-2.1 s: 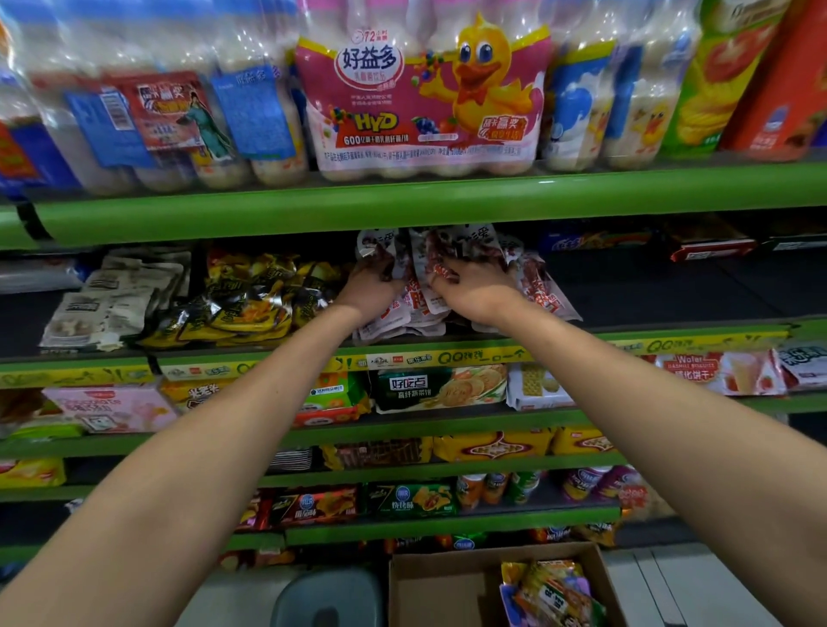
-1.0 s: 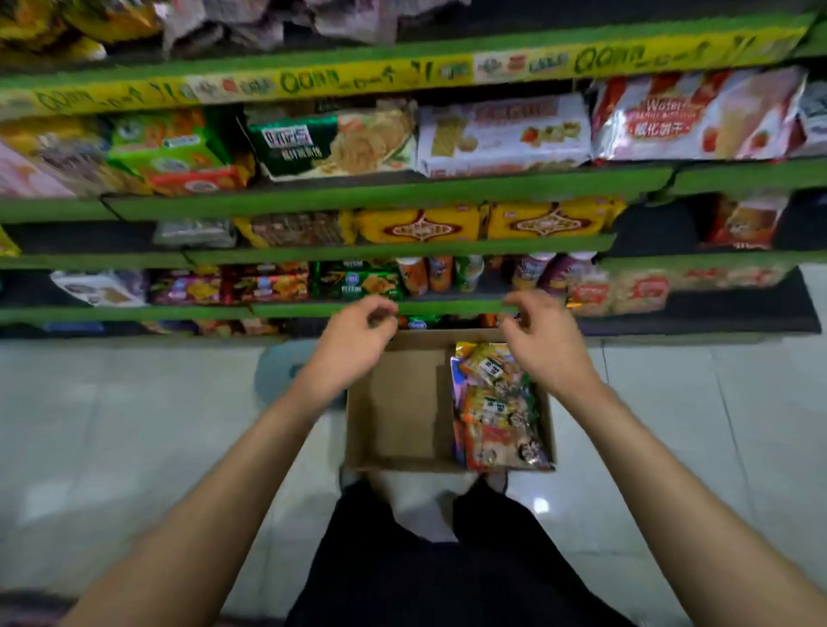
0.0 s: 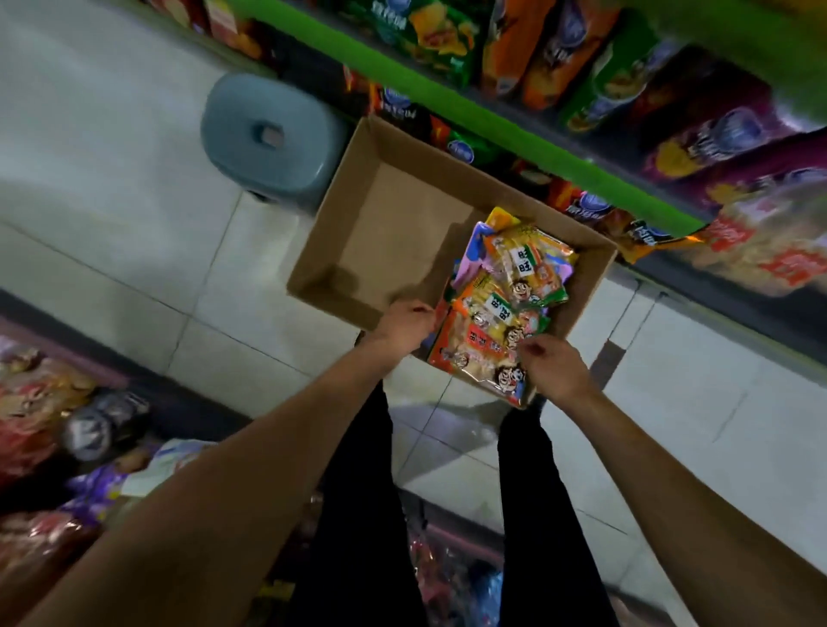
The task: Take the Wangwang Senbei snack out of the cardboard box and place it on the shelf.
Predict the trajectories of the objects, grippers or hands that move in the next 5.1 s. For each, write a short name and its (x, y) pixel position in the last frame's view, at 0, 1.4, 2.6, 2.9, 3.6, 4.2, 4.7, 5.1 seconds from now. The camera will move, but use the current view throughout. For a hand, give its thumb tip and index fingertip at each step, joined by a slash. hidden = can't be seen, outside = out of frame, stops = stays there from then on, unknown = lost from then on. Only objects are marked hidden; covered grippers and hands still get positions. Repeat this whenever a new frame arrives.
yellow-green Wangwang Senbei pack: (523, 265) (502, 299) (513, 291) (665, 277) hidden hidden hidden hidden
yellow-green Wangwang Senbei pack: (491, 314) (491, 314) (456, 276) (501, 195) hidden hidden hidden hidden
red Wangwang snow cracker pack: (476, 356) (478, 355) (427, 261) (443, 138) hidden hidden hidden hidden
left hand: (426, 321)/(434, 327) (458, 318)/(460, 324) (469, 273)/(469, 270) (530, 217)/(505, 190) unknown
right hand: (519, 348)/(513, 352) (505, 315)/(507, 284) (510, 323)/(519, 276) (608, 373)/(637, 277) unknown

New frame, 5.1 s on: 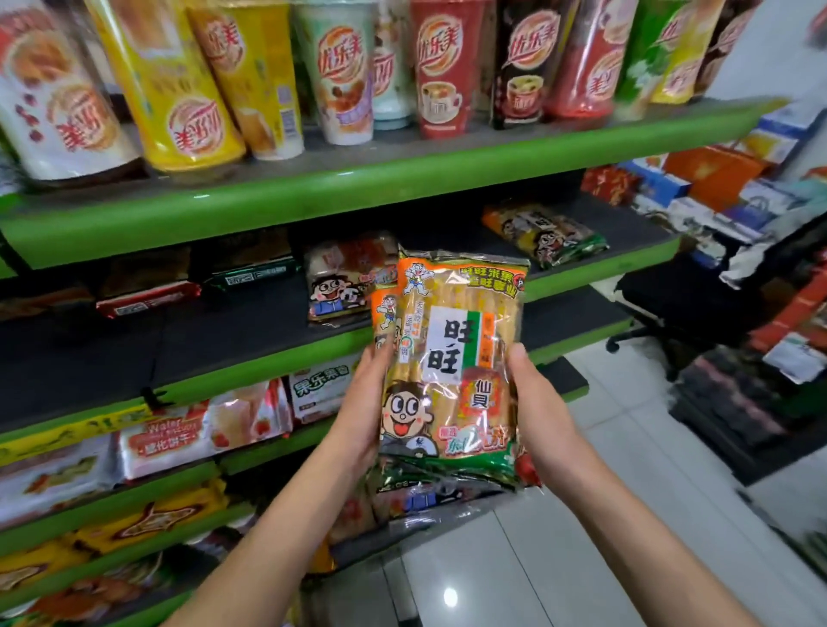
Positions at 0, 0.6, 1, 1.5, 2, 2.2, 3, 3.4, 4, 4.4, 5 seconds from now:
yellow-green Wangwang Senbei pack: (452, 365) (587, 308) (596, 303) (580, 293) (579, 290) (601, 280) (688, 277) (702, 264) (721, 255) (689, 228) (676, 228)
yellow-green Wangwang Senbei pack: (386, 330) (523, 286) (533, 274) (518, 273) (518, 263) (541, 255) (655, 332) (616, 309) (616, 280) (592, 276) (571, 287)
red Wangwang snow cracker pack: (439, 494) (610, 417) (617, 402) (589, 391) (595, 390) (622, 381) (679, 384) (654, 387) (655, 364) (616, 313) (596, 320)
left hand: (396, 339)/(390, 340) (516, 290)/(485, 296) (515, 290)/(523, 296) (512, 288)/(524, 285) (512, 286)/(518, 284) (527, 279)/(540, 280) (588, 270)/(573, 278) (612, 252)/(545, 273) (599, 246)/(570, 263) (547, 253)/(566, 254) (533, 269)/(542, 268)
right hand: (515, 339)/(459, 352) (638, 289)/(599, 299) (640, 282)/(602, 294) (618, 273)/(591, 288) (620, 266)/(588, 281) (631, 260)/(604, 277) (682, 240)/(679, 245) (675, 238)/(671, 239) (709, 234)/(663, 234) (699, 207)/(683, 210) (690, 205)/(670, 207)

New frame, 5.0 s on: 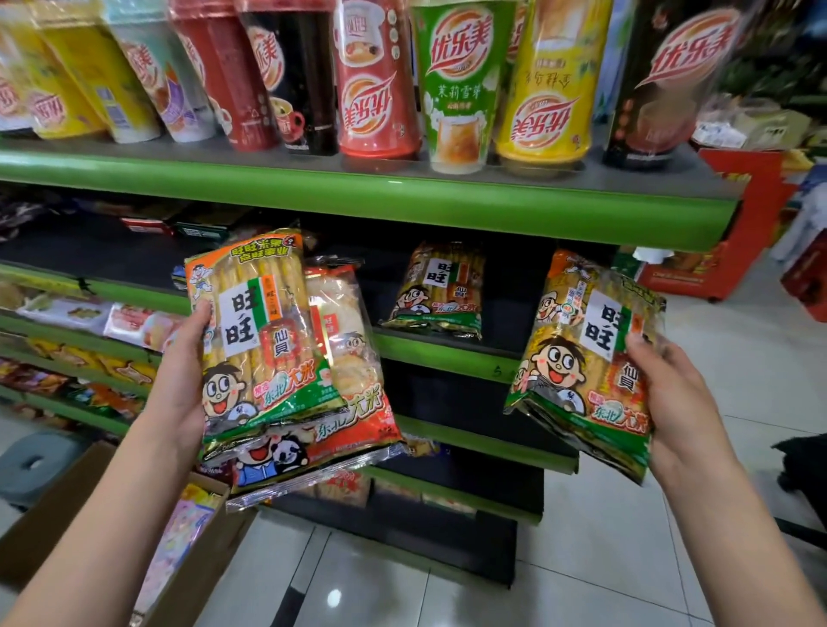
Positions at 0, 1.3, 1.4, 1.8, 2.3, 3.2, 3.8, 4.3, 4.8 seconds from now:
yellow-green Wangwang Senbei pack: (592, 358) (571, 330) (561, 309) (532, 295) (556, 296) (561, 307) stops
yellow-green Wangwang Senbei pack: (261, 339) (279, 331) (284, 328) (287, 338) (303, 336) (413, 371) (405, 381) (413, 380) (411, 377)
red Wangwang snow cracker pack: (339, 401) (355, 387) (360, 385) (362, 396) (375, 392) (383, 495) stops
left hand: (217, 299)/(253, 306) (241, 294)/(276, 300) (246, 291)/(281, 298) (245, 297)/(283, 305) (260, 297)/(294, 305) (386, 332)/(386, 327) (375, 336)/(373, 330) (340, 322)/(385, 335) (342, 324)/(382, 332)
right hand: (623, 334)/(625, 327) (603, 327)/(602, 311) (587, 300)/(589, 282) (541, 285)/(556, 255) (518, 309)/(532, 287) (405, 429)/(417, 379) (443, 377)/(415, 380) (452, 377)/(419, 380) (467, 370)/(426, 367)

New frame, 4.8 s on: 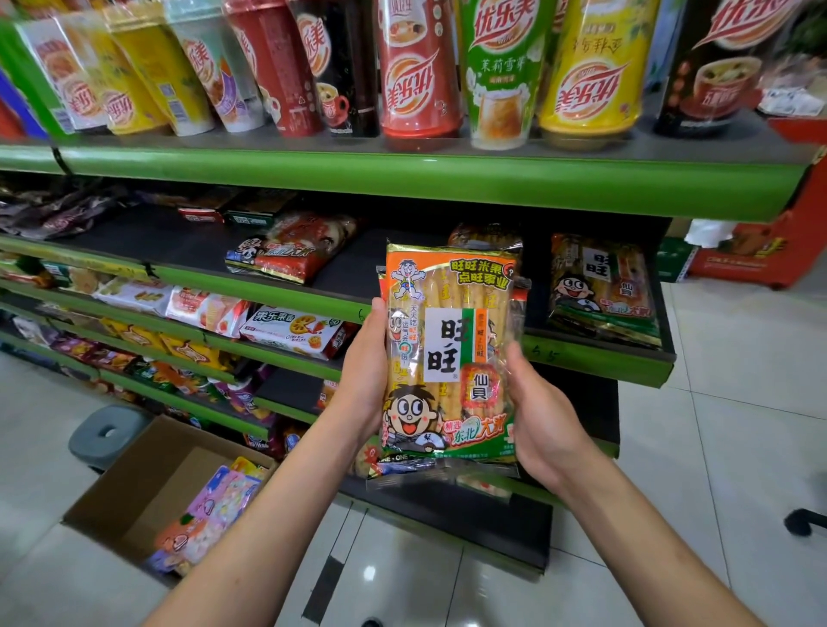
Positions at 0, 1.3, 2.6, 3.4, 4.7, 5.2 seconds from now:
yellow-green Wangwang Senbei pack: (450, 353) (468, 341) (531, 264) (523, 266) (506, 259) (506, 259)
red Wangwang snow cracker pack: (420, 468) (393, 347) (380, 350) (390, 342) (277, 302) (254, 303)
left hand: (383, 301)/(422, 310) (379, 289)/(420, 300) (295, 284)/(334, 281) (311, 278)/(348, 274) (252, 273)/(267, 260) (222, 264)/(234, 254)
right hand: (506, 346)/(465, 344) (495, 355)/(482, 343) (578, 240)/(584, 234) (517, 305)/(521, 254) (297, 287)/(297, 278) (302, 294)/(271, 277)

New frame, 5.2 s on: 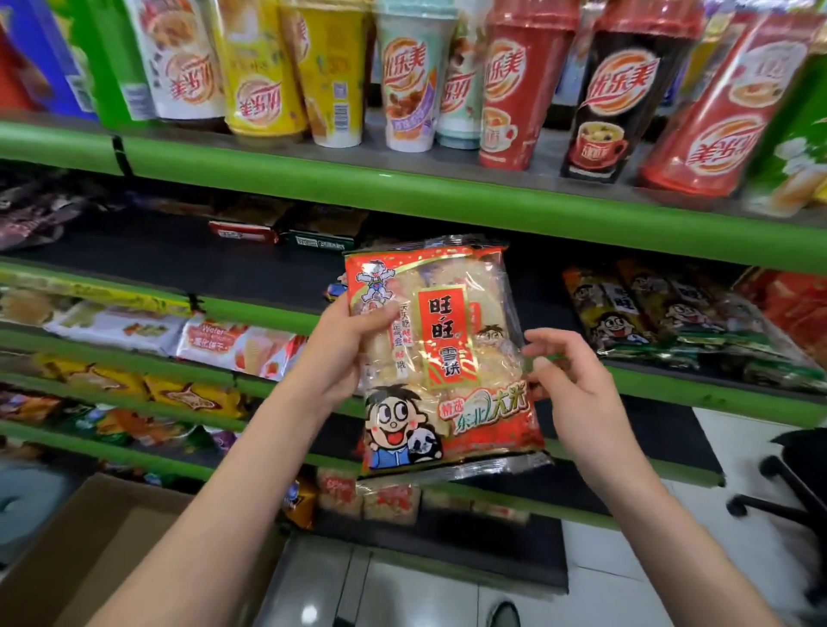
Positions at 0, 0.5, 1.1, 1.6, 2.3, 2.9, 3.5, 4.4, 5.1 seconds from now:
red Wangwang snow cracker pack: (439, 359) (428, 364) (472, 380) (463, 372) (468, 368) (470, 364) (469, 362) (535, 307) (514, 285)
left hand: (402, 313)/(397, 297) (416, 301)/(419, 292) (420, 325)/(434, 323) (404, 321)/(421, 310) (405, 323)/(420, 312) (404, 390)/(419, 310) (420, 344)/(430, 322) (498, 392)/(531, 325) (490, 296)/(497, 288)
right hand: (537, 354)/(523, 337) (466, 376)/(460, 332) (514, 415)/(480, 367) (518, 397)/(493, 354) (521, 391)/(493, 349) (525, 387)/(501, 345) (523, 378)/(501, 342) (567, 300)/(553, 308) (512, 314)/(507, 293)

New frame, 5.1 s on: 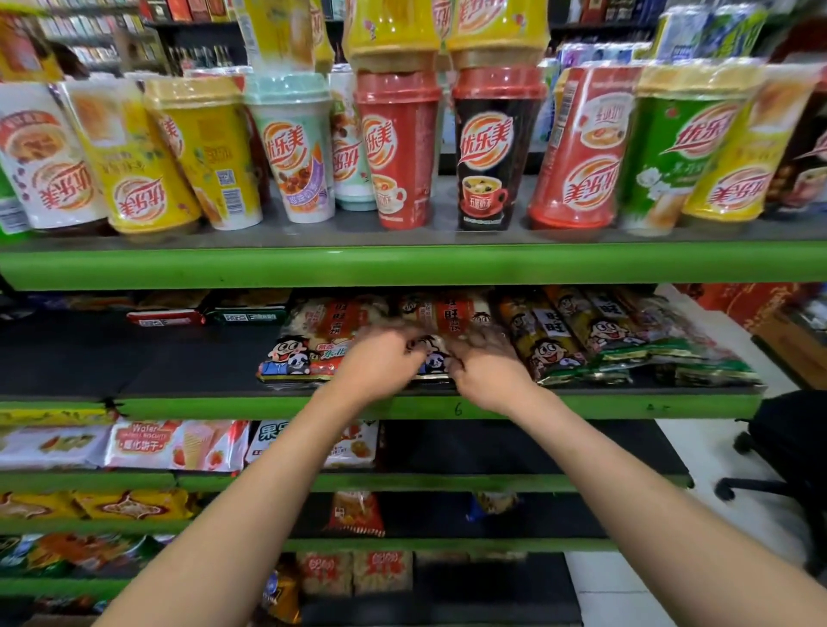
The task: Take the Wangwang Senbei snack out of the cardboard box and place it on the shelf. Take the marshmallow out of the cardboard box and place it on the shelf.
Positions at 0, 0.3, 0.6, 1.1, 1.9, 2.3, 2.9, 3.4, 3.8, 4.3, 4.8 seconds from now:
left hand: (423, 346)/(431, 334) (376, 339)/(365, 326) (379, 340)/(367, 323) (371, 399)/(369, 377) outside outside outside outside outside outside outside
right hand: (451, 357)/(445, 336) (449, 363)/(443, 331) (449, 367)/(446, 338) (425, 407)/(425, 365) outside outside outside outside outside outside outside

